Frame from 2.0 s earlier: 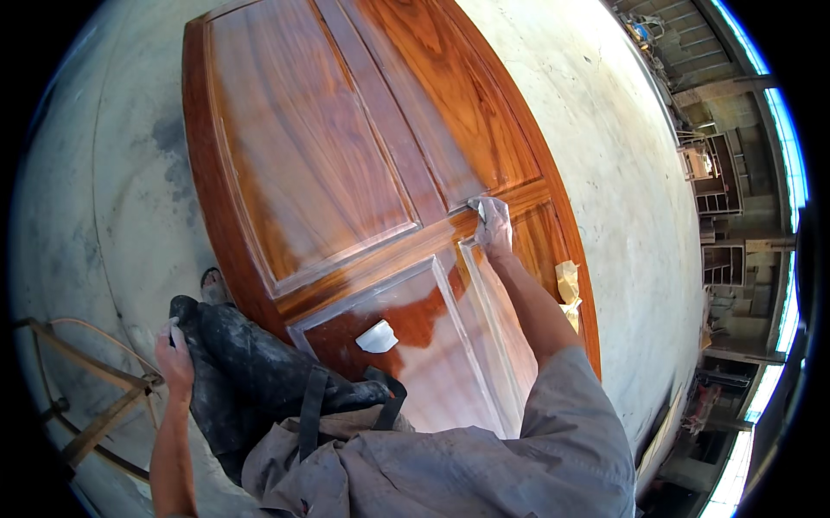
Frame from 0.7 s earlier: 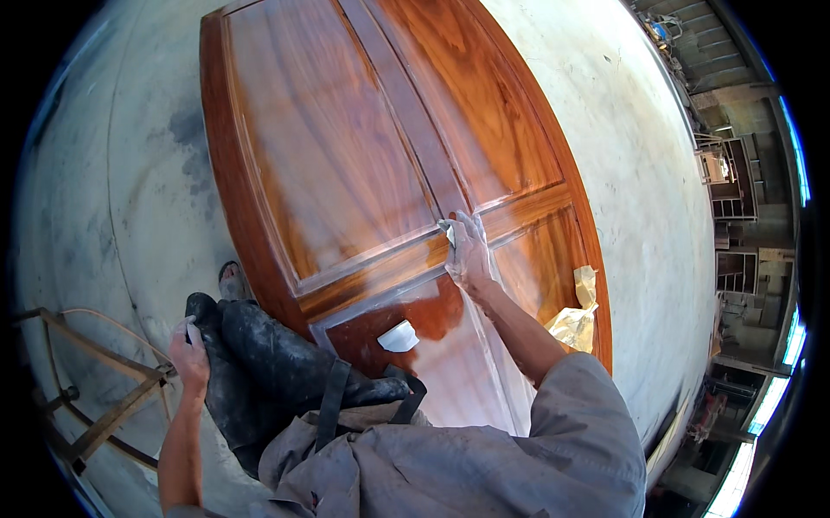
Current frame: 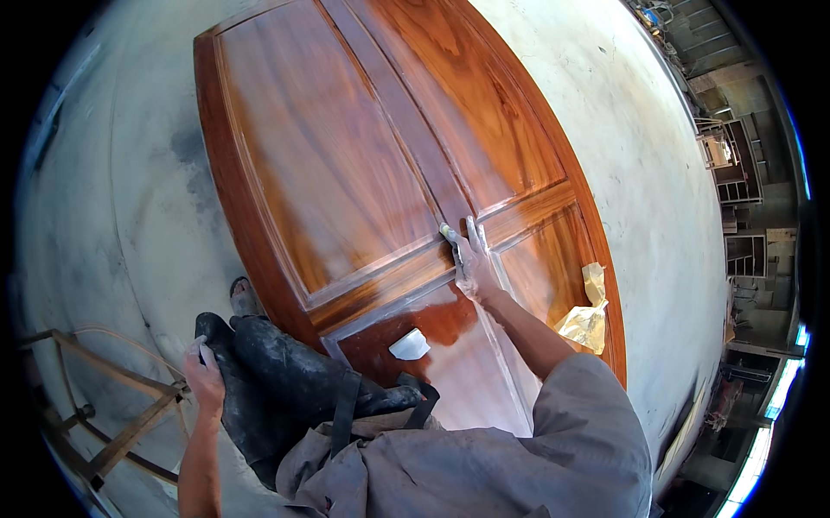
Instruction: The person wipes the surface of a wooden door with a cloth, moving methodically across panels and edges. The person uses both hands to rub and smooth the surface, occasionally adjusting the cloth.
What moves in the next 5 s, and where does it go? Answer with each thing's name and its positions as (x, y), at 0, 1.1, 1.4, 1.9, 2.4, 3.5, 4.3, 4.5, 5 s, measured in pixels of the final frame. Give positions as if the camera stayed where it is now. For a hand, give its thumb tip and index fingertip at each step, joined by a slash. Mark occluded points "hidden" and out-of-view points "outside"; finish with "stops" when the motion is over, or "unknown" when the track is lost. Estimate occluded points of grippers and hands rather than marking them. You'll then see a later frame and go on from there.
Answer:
folded pale sanding cloth: (453, 243) (431, 198) (402, 147) (398, 128) (449, 242) (411, 162) (396, 130) (456, 251) (421, 176)
left hand: (201, 347)/(201, 339) (296, 217)/(281, 194) (298, 222)/(281, 198) (297, 220)/(283, 194) stops
right hand: (456, 254)/(446, 230) (435, 206)/(424, 172) (409, 160)/(397, 132) (404, 143)/(392, 114) (453, 253)/(445, 227) (413, 173)/(407, 153) (401, 152)/(391, 123) (460, 254)/(447, 225) (423, 190)/(417, 155)

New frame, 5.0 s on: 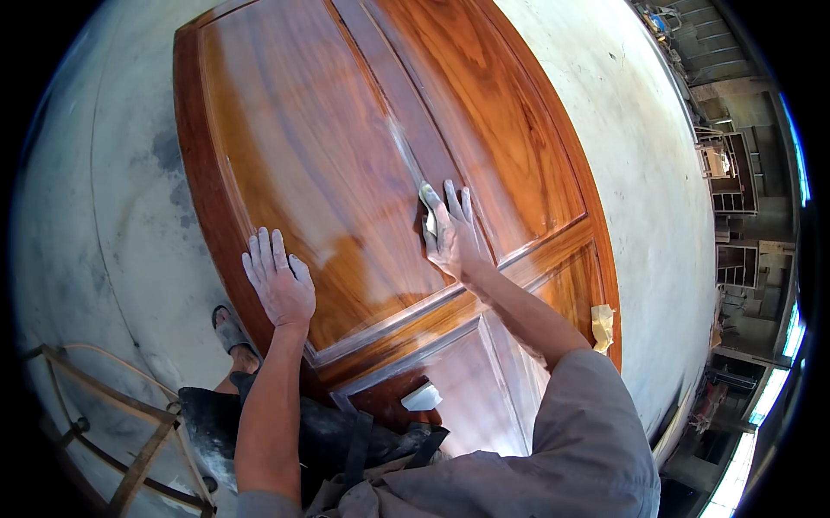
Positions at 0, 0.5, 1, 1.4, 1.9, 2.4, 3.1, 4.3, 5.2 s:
folded pale sanding cloth: (429, 211) (481, 257) (482, 254) (463, 206) (430, 141) (441, 169) (470, 225) (479, 237) (500, 284)
right hand: (431, 226)/(426, 188) (483, 271)/(483, 237) (480, 269)/(481, 230) (466, 225)/(462, 186) (433, 154)/(434, 122) (443, 182)/(446, 150) (468, 240)/(478, 202) (476, 240)/(471, 205) (495, 291)/(494, 259)

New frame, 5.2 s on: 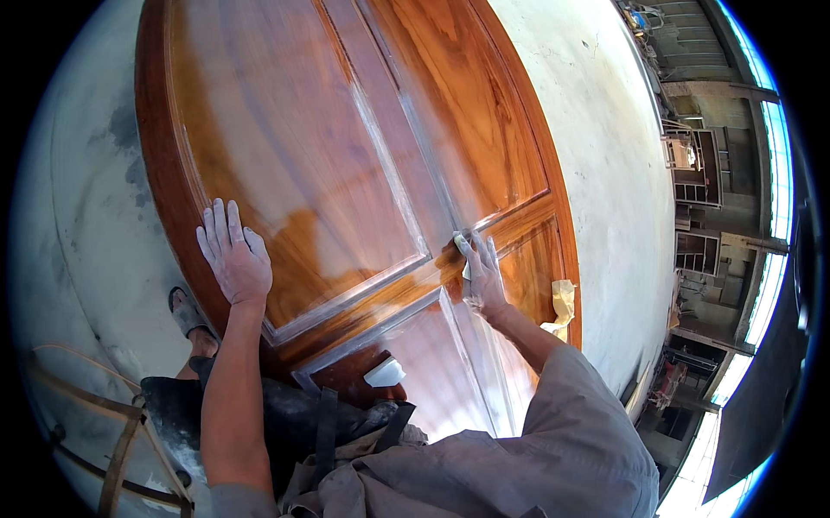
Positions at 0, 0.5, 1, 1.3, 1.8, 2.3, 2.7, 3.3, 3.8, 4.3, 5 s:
folded pale sanding cloth: (464, 258) (464, 247) (483, 243) (471, 250) (474, 250) (468, 231) (463, 218) (462, 216) (439, 185) (429, 134) (459, 223)
right hand: (459, 265)/(458, 232) (466, 255)/(459, 228) (477, 245)/(476, 234) (474, 253)/(479, 232) (473, 243)/(473, 232) (458, 226)/(465, 219) (459, 224)/(463, 220) (455, 215)/(462, 213) (437, 176)/(442, 175) (417, 125)/(422, 127) (447, 201)/(454, 203)

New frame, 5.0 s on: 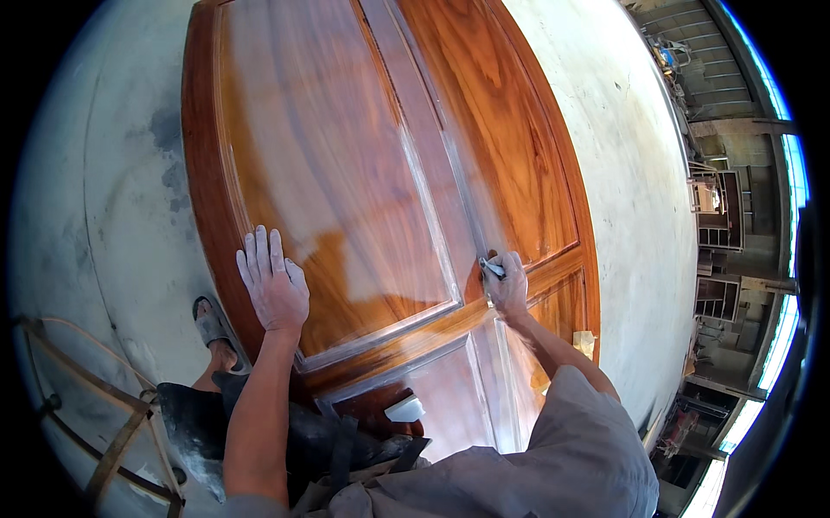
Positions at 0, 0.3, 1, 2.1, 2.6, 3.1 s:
folded pale sanding cloth: (492, 272) (472, 204) (375, 371) (311, 374) (305, 354) (308, 359)
left hand: (286, 265)/(273, 233) (285, 260)/(273, 228) (356, 370)/(352, 348) (320, 389)/(288, 360) (317, 369)/(290, 341) (318, 368)/(290, 341)
right hand: (482, 249)/(488, 252) (469, 203)/(474, 204) (388, 359)/(384, 354) (373, 219)/(376, 187) stops

